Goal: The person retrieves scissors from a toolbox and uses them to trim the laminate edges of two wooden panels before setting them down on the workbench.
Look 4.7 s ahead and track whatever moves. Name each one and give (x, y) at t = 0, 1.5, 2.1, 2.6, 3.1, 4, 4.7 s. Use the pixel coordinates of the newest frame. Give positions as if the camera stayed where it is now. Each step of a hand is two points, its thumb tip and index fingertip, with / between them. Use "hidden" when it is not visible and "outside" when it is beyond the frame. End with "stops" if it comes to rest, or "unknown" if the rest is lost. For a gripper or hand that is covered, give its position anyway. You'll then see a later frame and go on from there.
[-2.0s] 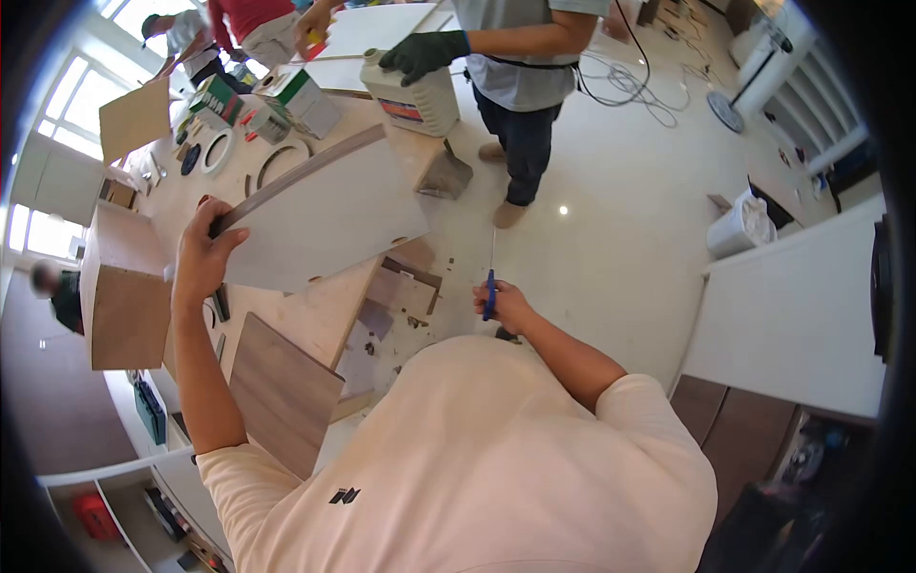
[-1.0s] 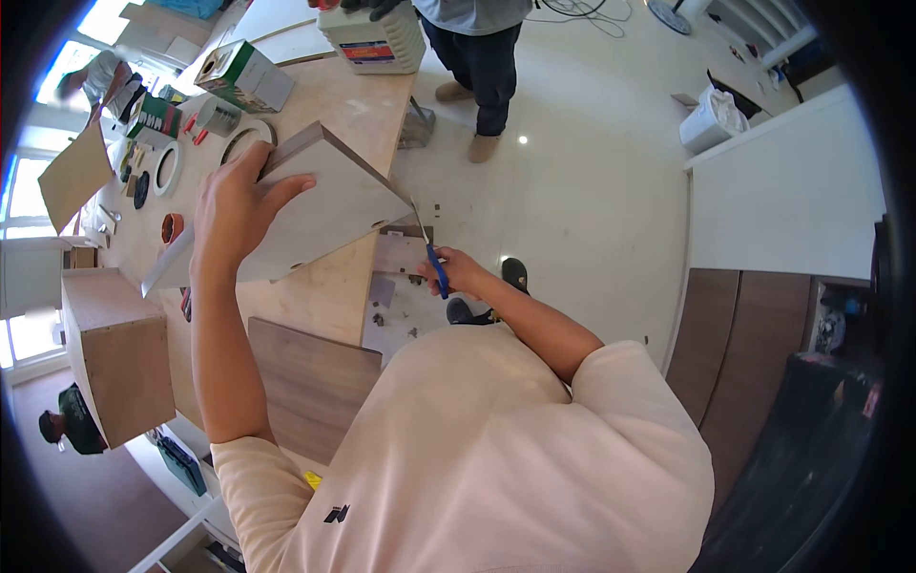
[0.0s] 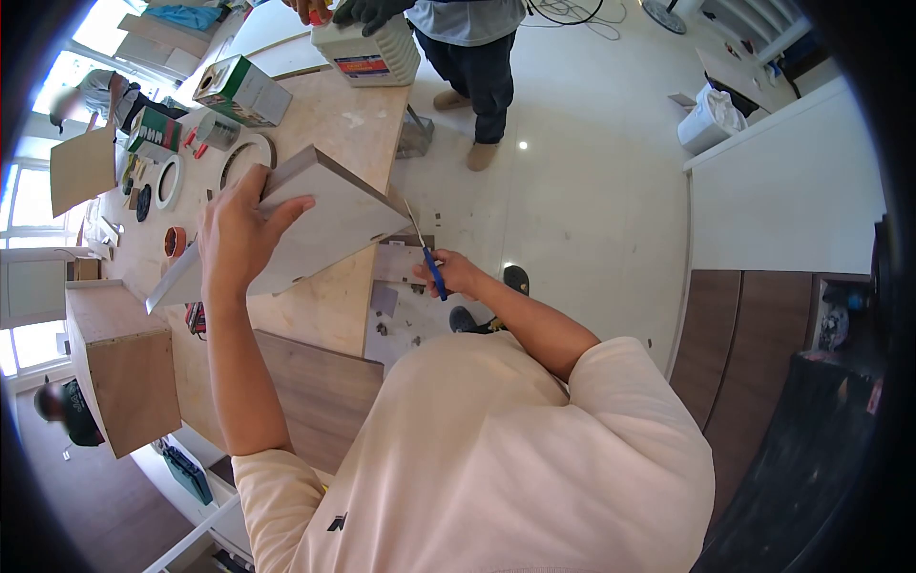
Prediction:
white and brown laminated panel: (308, 225) (272, 254) (235, 268) (254, 254) (282, 271) (278, 291) (268, 307)
blue-handled scissors: (426, 252) (381, 166) (319, 173) (343, 178) (378, 141) (398, 232) (403, 223)
left hand: (308, 200)/(264, 191) (206, 299)/(179, 281) (176, 309)/(158, 292) (228, 306)/(215, 299) (218, 315)/(223, 318) (223, 320)/(225, 327) (239, 336)/(190, 298)
right hand: (412, 268)/(423, 270) (362, 219)/(369, 174) (313, 223)/(323, 181) (330, 224)/(340, 185) (348, 191)/(369, 159) (374, 228)/(378, 237) (381, 222)/(390, 235)

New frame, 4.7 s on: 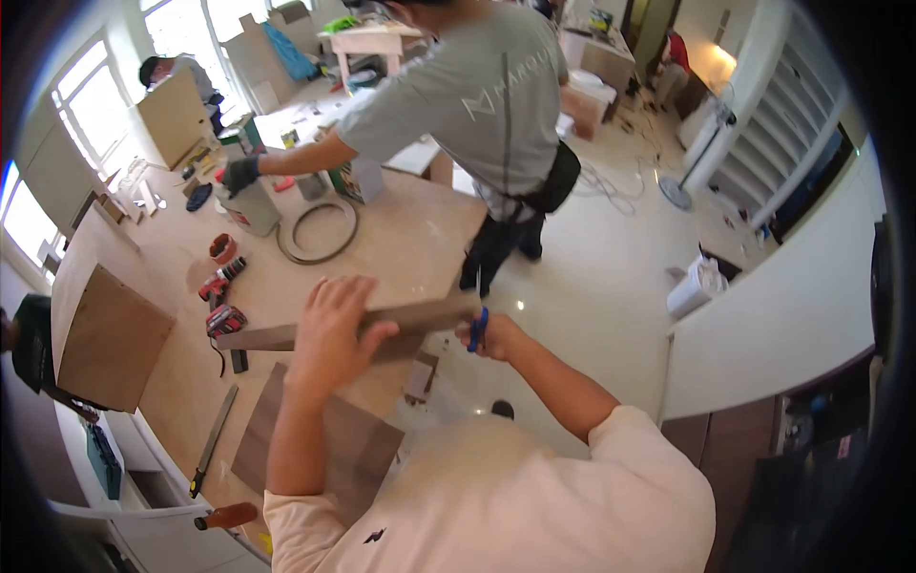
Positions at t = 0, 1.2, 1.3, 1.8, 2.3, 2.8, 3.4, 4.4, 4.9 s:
white and brown laminated panel: (375, 327) (427, 297) (426, 296) (419, 294) (422, 294) (394, 289) (363, 301) (346, 284) (336, 288)
blue-handled scissors: (479, 312) (466, 357) (466, 356) (462, 355) (468, 360) (497, 346) (480, 249) (452, 218) (498, 301)
left hand: (392, 321)/(371, 272) (433, 272)/(397, 253) (435, 272)/(398, 254) (434, 275)/(398, 256) (432, 275)/(398, 255) (360, 283)/(345, 241) (319, 286)/(267, 260) (266, 317)/(258, 302) (256, 318)/(248, 299)
right hand: (467, 305)/(463, 319) (454, 360)/(455, 376) (453, 361)/(455, 377) (449, 360)/(452, 374) (453, 368)/(457, 376) (480, 363)/(488, 351) (449, 283)/(462, 249) (431, 255)/(439, 226) (481, 322)/(488, 307)

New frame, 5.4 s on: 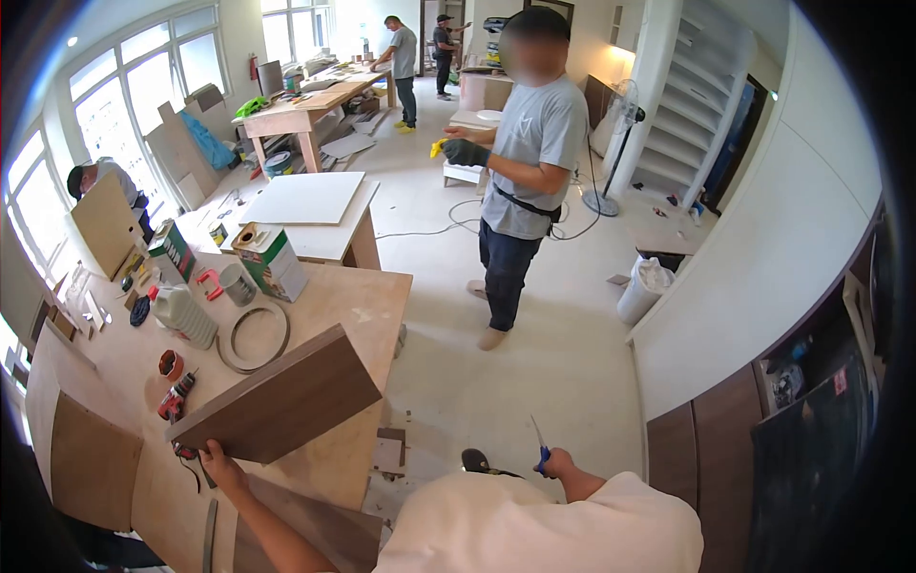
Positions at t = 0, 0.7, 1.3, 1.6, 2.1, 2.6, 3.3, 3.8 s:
white and brown laminated panel: (283, 398) (285, 403) (285, 406) (285, 406) (285, 408) (283, 407) (285, 405) (307, 394)
blue-handled scissors: (542, 447) (520, 431) (526, 418) (516, 382) (528, 299) (522, 310) (502, 332) (471, 313)
left hand: (209, 441)/(203, 427) (209, 450)/(206, 436) (207, 450)/(202, 436) (203, 448)/(202, 433) (204, 449)/(204, 433) (204, 447)/(205, 435) (204, 447)/(205, 436) (223, 423)/(166, 409)
right hand: (533, 469)/(545, 468) (516, 454)/(527, 441) (515, 437)/(517, 431) (511, 397)/(510, 386) (511, 324)/(516, 298) (506, 335)/(510, 312) (491, 359)/(496, 330) (465, 352)/(469, 308)

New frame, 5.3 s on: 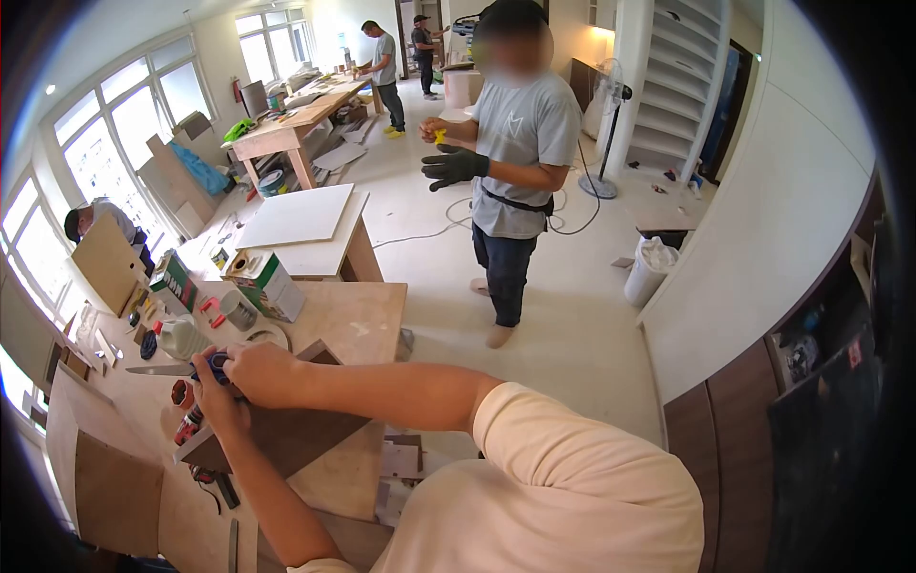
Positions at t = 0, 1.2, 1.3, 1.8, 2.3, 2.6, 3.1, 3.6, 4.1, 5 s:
right hand: (241, 388)/(238, 370) (235, 365)/(240, 361) (234, 350)/(240, 351) (239, 387)/(245, 382) (240, 383)/(249, 375) (241, 382)/(250, 375) (248, 385)/(254, 380) (247, 383)/(252, 377) (240, 390)/(246, 372) (246, 390)/(253, 383)

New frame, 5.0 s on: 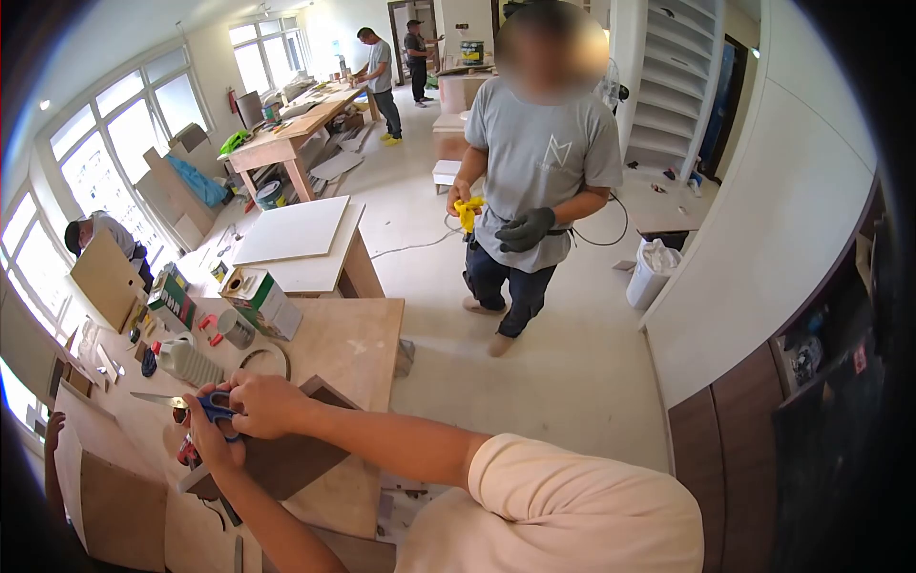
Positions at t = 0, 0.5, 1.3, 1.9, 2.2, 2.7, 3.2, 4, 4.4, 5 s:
white and brown laminated panel: (281, 451) (283, 453) (285, 455) (283, 454) (283, 450) (264, 456) (263, 464) (262, 464) (270, 457) (282, 456)
blue-handled scissors: (199, 404) (202, 405) (208, 398) (215, 386) (222, 358) (249, 342) (249, 339) (235, 357) stops
left hand: (184, 396)/(208, 387) (189, 394)/(211, 388) (194, 391)/(220, 377) (196, 392)/(220, 371) (195, 391)/(218, 371) (197, 393)/(180, 382) (232, 407)/(229, 414) (235, 412)/(233, 416) (234, 408)/(234, 411) (240, 412)/(236, 412)
right hand: (241, 421)/(248, 414) (237, 420)/(246, 415) (244, 428)/(231, 392) (238, 406)/(234, 380) (236, 385)/(233, 354) (250, 366)/(253, 337) (242, 371)/(243, 344) (228, 384)/(232, 361) stops

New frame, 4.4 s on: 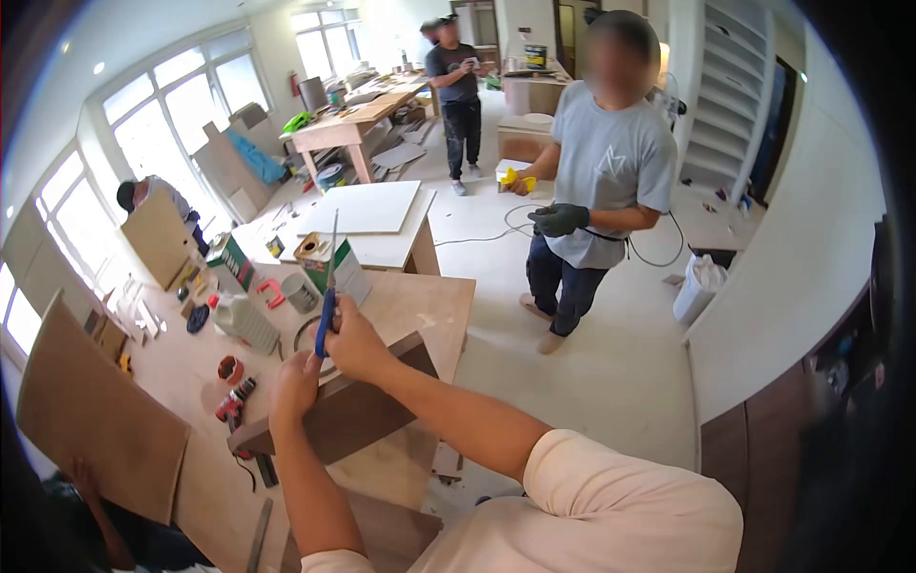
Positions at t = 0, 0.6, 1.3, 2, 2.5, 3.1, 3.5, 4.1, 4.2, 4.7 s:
white and brown laminated panel: (343, 408) (355, 409) (348, 400) (337, 400) (342, 407) (344, 403) (339, 404) (346, 397) (347, 395) (360, 392)
blue-handled scissors: (329, 291) (330, 293) (365, 276) (324, 309) (331, 297) (339, 283) (339, 283) (345, 277) (352, 272) (504, 293)
left hand: (316, 353)/(311, 358) (322, 357)/(313, 360) (313, 347)/(302, 357) (281, 346)/(265, 343) (279, 361)/(274, 378) (308, 360)/(299, 365) (310, 360)/(300, 362) (307, 358)/(295, 355) (306, 358)/(294, 354) (291, 363)/(278, 364)
right hand: (316, 328)/(331, 308) (316, 330)/(332, 302) (347, 303)/(361, 280) (310, 332)/(322, 305) (321, 330)/(339, 309) (323, 318)/(341, 297) (324, 318)/(338, 297) (327, 310)/(337, 285) (333, 306)/(341, 281) (502, 314)/(497, 299)

